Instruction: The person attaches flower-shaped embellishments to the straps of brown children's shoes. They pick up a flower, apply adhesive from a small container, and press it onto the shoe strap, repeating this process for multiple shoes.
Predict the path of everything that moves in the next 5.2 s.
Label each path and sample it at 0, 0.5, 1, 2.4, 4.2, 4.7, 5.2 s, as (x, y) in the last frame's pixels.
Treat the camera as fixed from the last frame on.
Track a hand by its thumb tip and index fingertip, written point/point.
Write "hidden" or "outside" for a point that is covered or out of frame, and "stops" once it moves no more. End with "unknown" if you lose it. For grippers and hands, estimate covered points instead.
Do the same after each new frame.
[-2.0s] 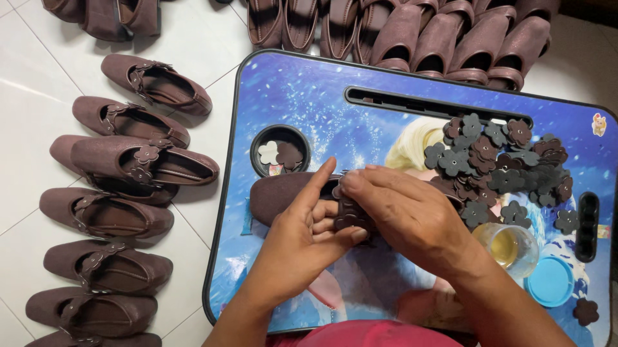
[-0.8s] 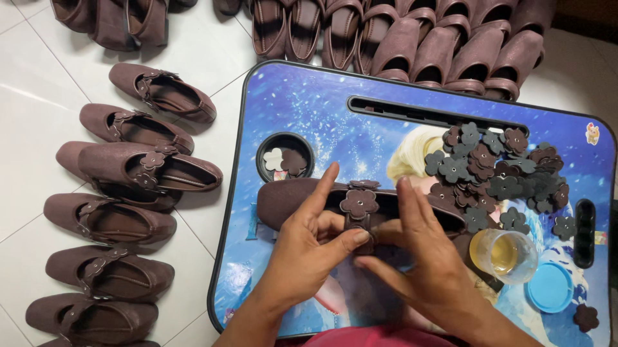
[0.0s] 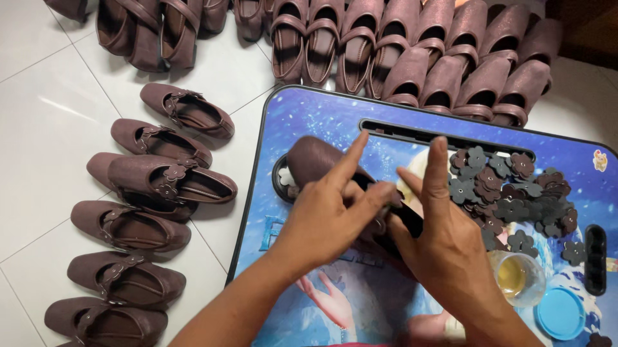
brown shoe with flowers on its strap: (359, 196) (354, 181) (342, 182) (165, 225) hidden hidden hidden
plain brown strap shoe: hidden hidden hidden hidden outside (394, 78) (359, 133)
brown strap shoe: hidden hidden hidden hidden outside (409, 144) (386, 180)
left hand: (383, 195)/(352, 137) (313, 189)/(299, 166) (315, 191)/(301, 172) (94, 235)/(91, 224) outside (328, 225)/(343, 178) (279, 170)/(303, 160)
right hand: (394, 221)/(450, 148) (355, 241)/(412, 177) (333, 205)/(361, 143) (368, 263)/(443, 223) (407, 306)/(417, 289) (437, 319)/(462, 306) (533, 309)/(591, 294)

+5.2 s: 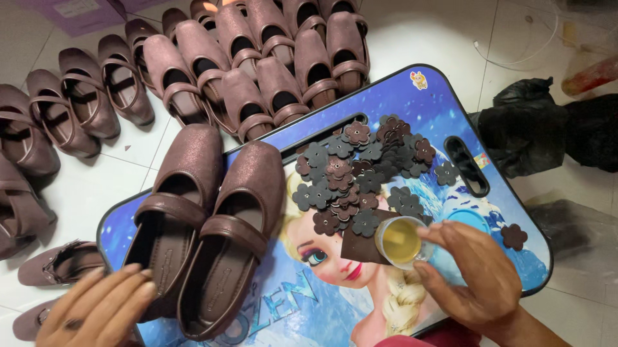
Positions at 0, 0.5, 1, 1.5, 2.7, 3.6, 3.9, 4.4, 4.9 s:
brown leather flower with grey back: hidden hidden hidden (349, 242) (381, 269) (374, 267) (369, 268) (369, 272) (373, 272)
left hand: (136, 295)/(145, 276) (359, 246)/(371, 209) (363, 235)/(363, 221) (342, 246)/(340, 234) (366, 282)/(335, 230) (356, 273)/(326, 227) (351, 274)/(321, 226) (349, 275)/(324, 228) (332, 266)/(317, 243)
right hand: (421, 258)/(442, 225) (395, 283)/(403, 238) (409, 301)/(418, 252) (415, 316)/(423, 279) (404, 277)/(387, 258) (397, 301)/(381, 280) (405, 284)/(390, 263) (415, 277)/(399, 261) (392, 266)/(399, 229)

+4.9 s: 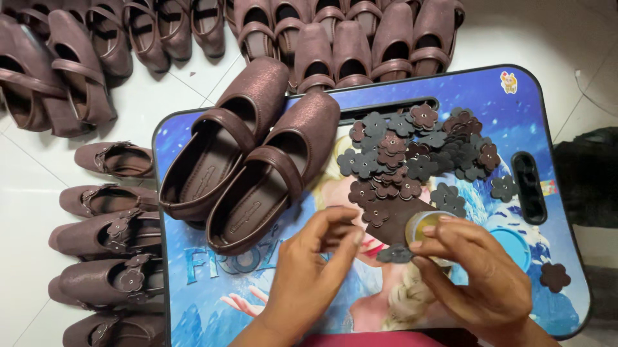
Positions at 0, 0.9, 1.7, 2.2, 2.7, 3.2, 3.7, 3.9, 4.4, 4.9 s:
brown strap shoe: (273, 173) (297, 187) (298, 186) (297, 186) (298, 186) (314, 209) (315, 211) (315, 211) (313, 212) (330, 205)
brown leather flower with grey back: (396, 254) (321, 217) (314, 215) (311, 215) (306, 216) (337, 243) (341, 245) (341, 244) hidden hidden
left hand: (354, 237)/(347, 210) (307, 230)/(299, 210) (313, 217)/(300, 219) (308, 214)/(296, 216) (307, 219)/(293, 213) (344, 250)/(325, 240) (342, 246)/(326, 248) (342, 244)/(326, 246) (340, 243)/(324, 246) (320, 223)/(332, 189)
right hand: (415, 257)/(442, 218) (345, 215)/(325, 162) (330, 217)/(317, 165) (330, 220)/(321, 157) (398, 258)/(402, 188) (349, 241)/(361, 184) (352, 243)/(360, 192) (352, 242)/(359, 192) (352, 252)/(366, 193) (454, 188)/(465, 134)

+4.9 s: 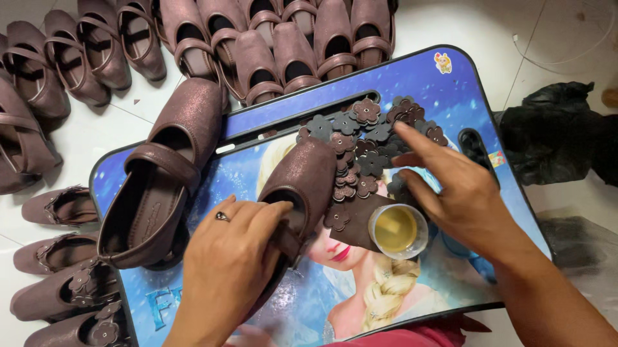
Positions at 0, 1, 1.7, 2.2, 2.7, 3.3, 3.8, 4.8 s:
brown strap shoe: (285, 217) (251, 207) (247, 218) stops
brown leather flower with grey back: hidden (391, 159) (356, 246) (351, 243) (350, 242) (365, 253) stops
left hand: (277, 238)/(280, 202) (280, 270)/(224, 218) (356, 252)/(353, 234) (342, 246)/(339, 233) (338, 245)/(335, 224) (348, 255)/(341, 223) (343, 251)/(332, 220) (343, 253)/(336, 224)
right hand: (405, 176)/(402, 122) (412, 167)/(426, 101) (405, 251)/(404, 207) (380, 273)/(389, 226) (400, 294)/(416, 272) (395, 267)/(376, 247) (390, 278)/(372, 258) (402, 288)/(398, 264)

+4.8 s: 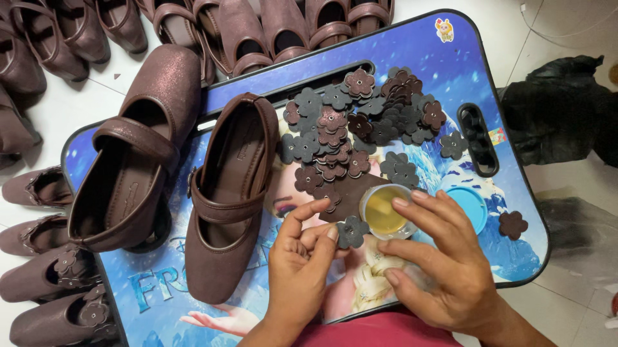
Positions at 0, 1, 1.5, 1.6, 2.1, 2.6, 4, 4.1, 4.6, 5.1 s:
brown strap shoe: (230, 198) (230, 198) (230, 198) (230, 198) (232, 189) (225, 214) (219, 210) (219, 211) (229, 219) (241, 232)
brown leather flower with grey back: (193, 181) (193, 181) (193, 181) (193, 181) (196, 174) (194, 197) (194, 192) (193, 193) (199, 203) hidden
brown leather flower with grey back: (351, 231) (355, 241) (362, 261) (357, 248) (329, 218) (262, 250) (234, 227) (233, 229) (245, 245) hidden
left hand: (333, 234)/(326, 205) (337, 235)/(331, 199) (350, 248)/(350, 208) (329, 239)/(320, 216) (269, 217)/(251, 218) (241, 264)/(236, 237) (242, 231)/(237, 228) (243, 233)/(240, 227) (265, 248)/(255, 250) (277, 268)/(258, 259)
right hand: (392, 270)/(389, 245) (398, 234)/(400, 207) (387, 252)/(402, 201) (388, 245)/(400, 183) (356, 211)/(345, 130) (298, 231)/(258, 162) (270, 212)/(229, 158) (268, 213)/(225, 161) (275, 245)/(204, 178) (291, 260)/(218, 194)

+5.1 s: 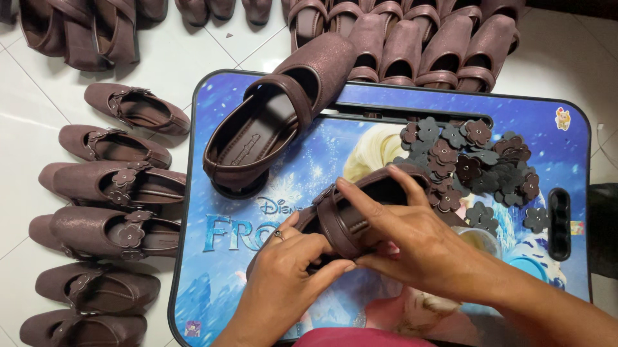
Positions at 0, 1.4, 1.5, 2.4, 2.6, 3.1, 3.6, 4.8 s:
brown strap shoe: (338, 222) (317, 205) (313, 207) (316, 213) stops
brown leather flower with grey back: hidden hidden hidden (419, 235) (416, 238) (412, 238) (417, 247) (424, 263)
left hand: (349, 267)/(334, 252) (335, 243)/(313, 223) (328, 245)/(291, 220) (410, 240)/(412, 227) (407, 244)/(409, 231) (402, 242)/(408, 228) (405, 253)/(410, 229) (405, 262)/(410, 226)
right hand: (365, 265)/(343, 181) (436, 188)/(444, 123) (436, 188)/(445, 123) (465, 267)/(493, 225) (434, 290)/(457, 256) (447, 305)/(467, 280) outside/(483, 346) (443, 299)/(442, 271)

